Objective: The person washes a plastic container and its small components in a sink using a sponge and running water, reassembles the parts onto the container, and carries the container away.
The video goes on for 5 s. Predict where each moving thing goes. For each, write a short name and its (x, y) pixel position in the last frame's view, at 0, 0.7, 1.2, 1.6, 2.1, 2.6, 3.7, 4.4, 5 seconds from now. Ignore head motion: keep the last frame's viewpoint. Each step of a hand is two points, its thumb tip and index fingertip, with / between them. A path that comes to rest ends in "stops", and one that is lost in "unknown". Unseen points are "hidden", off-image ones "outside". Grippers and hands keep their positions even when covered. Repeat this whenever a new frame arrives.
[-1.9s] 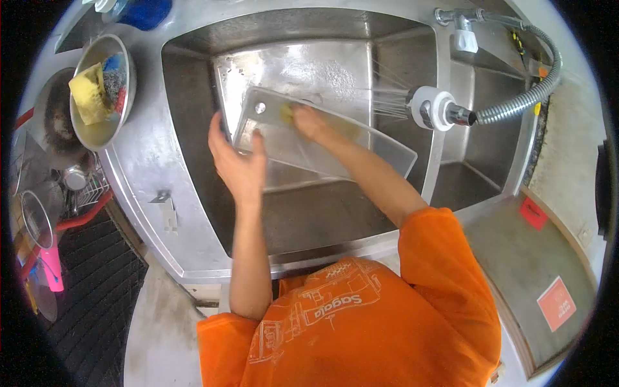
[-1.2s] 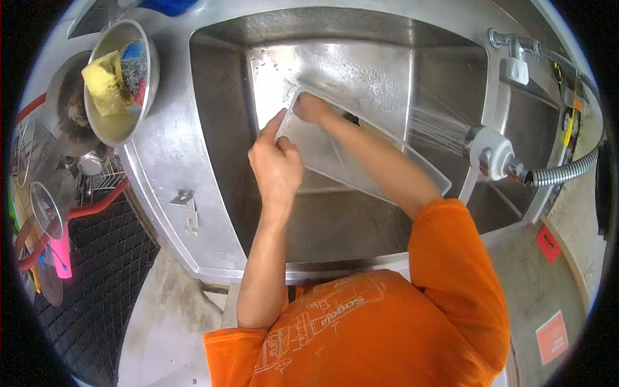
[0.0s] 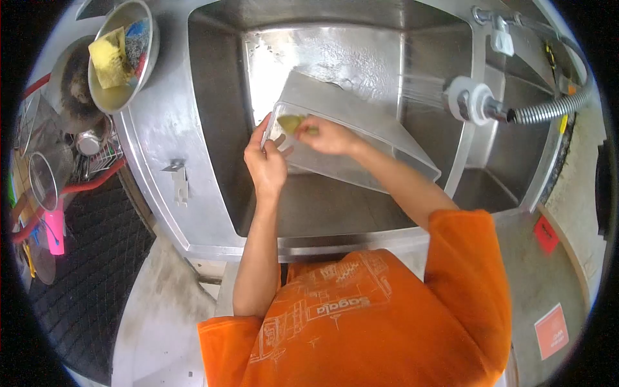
clear plastic container: (348, 135) (362, 142) (364, 158) (363, 154) (363, 154) (358, 155) (349, 160) stops
small yellow sponge: (292, 124) (275, 128) (309, 133) (328, 136) (346, 139) hidden (278, 138) (278, 148) hidden
left hand: (266, 141)/(270, 116) (273, 139)/(276, 129) (281, 128)/(289, 107) (285, 116)/(297, 101) (294, 109)/(307, 101) (278, 122)/(293, 111) (273, 130)/(285, 120) (268, 134)/(281, 123) (274, 136)/(288, 124)
right hand: (302, 136)/(297, 130) (275, 132)/(274, 134) (371, 143)/(372, 141) (368, 137)/(370, 135) (347, 145)/(346, 141) (292, 123)/(290, 112) (284, 132)/(282, 125) (282, 155)/(270, 152) (274, 149)/(264, 143)

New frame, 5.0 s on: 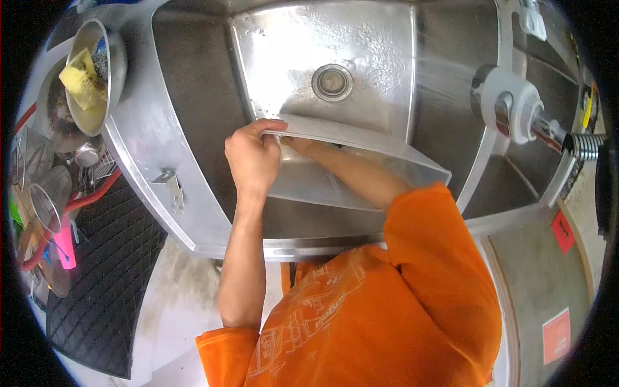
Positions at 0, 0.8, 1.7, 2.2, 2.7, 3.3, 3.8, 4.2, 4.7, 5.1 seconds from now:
clear plastic container: (353, 164) (376, 190) (364, 110) (332, 75) (350, 118) (369, 134) (352, 122) (318, 136) (361, 132) (380, 115)
small yellow sponge: hidden hidden (441, 175) (466, 161) (372, 210) (423, 131) (404, 156) (362, 127) (353, 114) hidden
left hand: (264, 138)/(278, 122) (291, 165)/(296, 143) (285, 89)/(266, 104) (223, 100)/(255, 100) (277, 124)/(292, 141) (298, 111)/(302, 138) (285, 114)/(293, 140) (354, 172)/(343, 163) (335, 166)/(308, 129) (335, 151)/(329, 117)
right hand: (275, 141)/(264, 136) (366, 172)/(367, 165) (446, 175)/(450, 168) (456, 173)/(459, 158) (392, 192)/(390, 188) (416, 147)/(419, 137) (404, 149)/(411, 144) (368, 113)/(368, 113) (367, 123)/(369, 102) (350, 88)/(356, 86)

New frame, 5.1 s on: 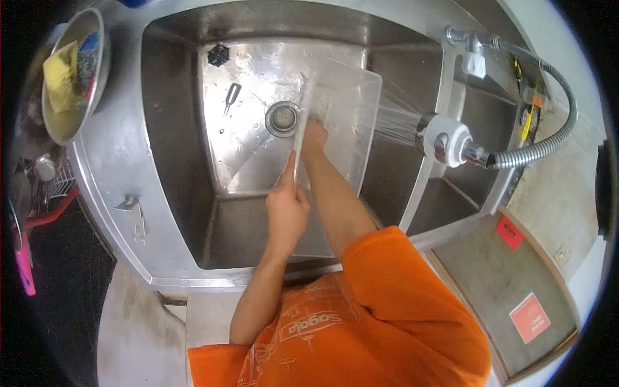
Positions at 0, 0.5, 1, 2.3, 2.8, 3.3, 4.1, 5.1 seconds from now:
clear plastic container: (334, 150) (321, 142) (355, 136) (319, 173) (326, 176) (327, 170) (351, 167) (354, 162)
small yellow sponge: hidden hidden hidden (286, 142) (318, 155) (307, 134) hidden hidden
left hand: (293, 182)/(289, 151) (313, 174)/(307, 148) (335, 174)/(321, 138) (258, 124)/(269, 99) (267, 127)/(276, 108) (267, 129)/(276, 112) (286, 108)/(289, 106) (294, 99)/(299, 86)
right hand: (301, 124)/(306, 122) (335, 136)/(340, 136) (334, 111)/(336, 109) (290, 146)/(289, 141) (324, 156)/(327, 153) (311, 145)/(312, 138) (336, 171)/(338, 166) (314, 132)/(317, 129)

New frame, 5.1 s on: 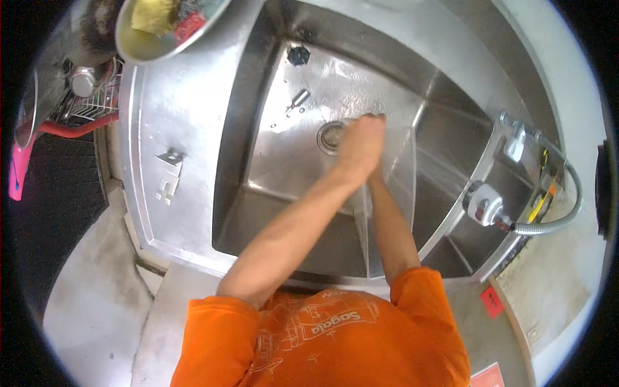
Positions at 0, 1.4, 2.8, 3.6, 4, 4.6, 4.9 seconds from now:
clear plastic container: (387, 198) (405, 190) (405, 190) (401, 188) (404, 201) (371, 193) (371, 193)
small yellow sponge: hidden (439, 146) outside stops
small metal cylinder spout: (299, 100) (372, 132) hidden (375, 190) (366, 189) hidden hidden
left hand: (372, 129)/(377, 118) (381, 124)/(372, 126) (351, 145)/(352, 153) (387, 194)/(388, 170) (384, 190)/(381, 160) (429, 151)/(422, 139) (457, 153)/(446, 153)
right hand: (358, 160)/(360, 157) (464, 155)/(453, 141) (436, 194)/(443, 183) (365, 118)/(368, 110) (363, 160)/(373, 149) (443, 172)/(432, 161) (451, 165)/(430, 154)

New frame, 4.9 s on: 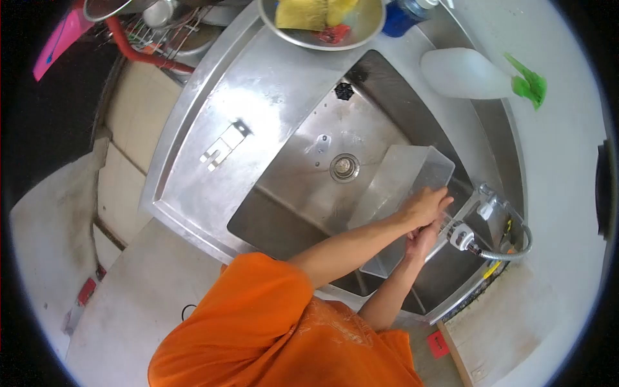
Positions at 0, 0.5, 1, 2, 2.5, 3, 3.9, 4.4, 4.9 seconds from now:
black round knob: (343, 91) (343, 91) (343, 91) (343, 91) (343, 91) (343, 91) (386, 137) (418, 178) (431, 236)
flat metal bracket: (225, 143) (225, 143) (225, 143) (421, 199) (415, 207) (363, 185) (215, 131) (204, 143) (204, 143)
small metal cylinder spout: hidden hidden (277, 218) (190, 185) stops
left hand: (449, 201)/(440, 200) (440, 204)/(440, 194) (288, 223)/(279, 212) (405, 221)/(410, 197) (422, 203)/(411, 202) (428, 202)/(420, 202) (203, 139)/(204, 121) (377, 192)/(378, 172) (440, 221)/(443, 218)
right hand: (441, 209)/(428, 199) (422, 198)/(427, 199) (343, 187)/(352, 173) (420, 189)/(414, 194) (428, 206)/(428, 203) (425, 219)/(424, 210) (334, 86)/(340, 78) (423, 174)/(421, 163) (437, 228)/(438, 221)

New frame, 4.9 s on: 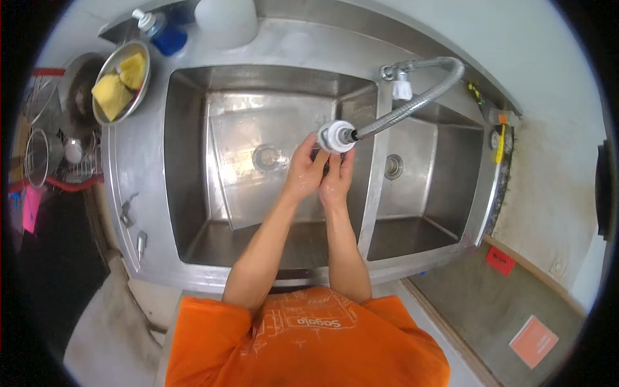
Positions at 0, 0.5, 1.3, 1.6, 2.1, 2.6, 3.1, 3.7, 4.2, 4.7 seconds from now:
black round knob: (324, 163) (318, 158) (302, 142) (297, 147) (295, 148) (298, 150) (299, 151) (313, 151) (311, 161) (304, 155)
left hand: (324, 140)/(331, 135) (321, 160)/(322, 139) (298, 144)/(292, 130) (290, 143)/(286, 131) (292, 146)/(287, 134) (291, 148)/(285, 135) (293, 149)/(286, 136) (314, 158)/(309, 142) (312, 169)/(310, 156) (298, 162)/(297, 143)
right hand: (333, 149)/(335, 142) (331, 151)/(327, 142) (305, 143)/(303, 135) (305, 141)/(301, 135) (304, 147)/(300, 140) (308, 153)/(300, 140) (310, 153)/(303, 138) (321, 146)/(319, 144) (315, 154)/(310, 156) (311, 149)/(307, 145)

